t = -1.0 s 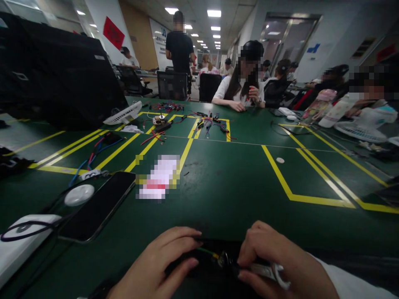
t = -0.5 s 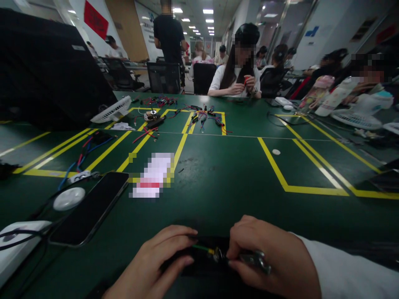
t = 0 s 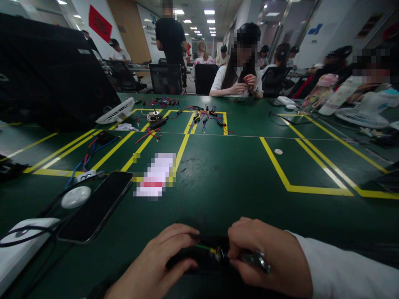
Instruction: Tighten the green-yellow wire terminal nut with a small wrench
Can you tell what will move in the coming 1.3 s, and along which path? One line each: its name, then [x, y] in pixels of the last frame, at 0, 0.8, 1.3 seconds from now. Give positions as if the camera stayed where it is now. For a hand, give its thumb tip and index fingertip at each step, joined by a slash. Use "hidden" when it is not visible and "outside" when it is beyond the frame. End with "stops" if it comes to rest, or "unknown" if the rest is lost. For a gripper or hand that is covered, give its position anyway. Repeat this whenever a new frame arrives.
small silver wrench: [256, 260] [264, 263] [265, 277]
right hand: [243, 266]/[238, 268] [246, 263]/[245, 264] [247, 271]/[241, 273]

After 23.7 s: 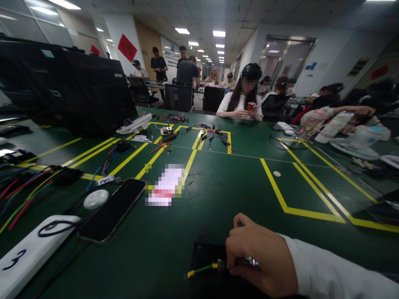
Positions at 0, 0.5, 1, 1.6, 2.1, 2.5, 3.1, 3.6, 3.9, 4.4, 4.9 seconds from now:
small silver wrench: [249, 262] [260, 259] [255, 257] [256, 270] [252, 262] [246, 260] [259, 258] [252, 264] [253, 268] [252, 265] [258, 268]
green-yellow wire with terminals: [203, 269] [203, 269] [203, 269] [204, 259] stops
right hand: [237, 274]/[233, 272] [250, 271]/[242, 263] [245, 258]/[244, 258] [241, 267]/[237, 268] [237, 272]/[235, 270] [236, 273]/[231, 269] [244, 260]/[242, 265] [234, 266]/[234, 269] [236, 273]/[236, 275] [230, 270]/[233, 272] [237, 272]/[243, 274]

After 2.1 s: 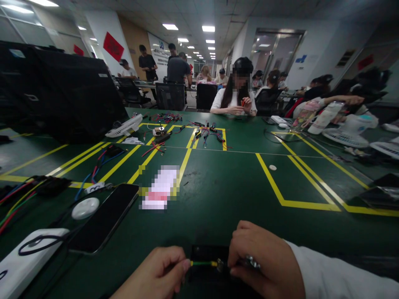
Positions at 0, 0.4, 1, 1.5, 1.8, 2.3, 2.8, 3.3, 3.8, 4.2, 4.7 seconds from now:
small silver wrench: [251, 262] [245, 260] [258, 256] [251, 263] [253, 268] [251, 264] [257, 267] [253, 268] [252, 265] [250, 264] [257, 270]
left hand: [198, 257]/[182, 281] [198, 258]/[184, 281] [198, 258]/[184, 279] [197, 260]/[183, 281] [196, 253]/[184, 279] [192, 258]/[182, 280] [193, 260]/[182, 280] [191, 259]/[184, 279] [191, 260]/[188, 276] [192, 262]/[187, 279] [195, 260]/[181, 280]
right hand: [236, 273]/[234, 271] [235, 274]/[230, 270] [242, 260]/[241, 265] [233, 266]/[233, 270] [235, 274]/[235, 276] [228, 272]/[232, 274] [236, 272]/[242, 275] [234, 269]/[233, 274] [232, 269]/[233, 275] [232, 268]/[231, 274] [237, 274]/[241, 280]

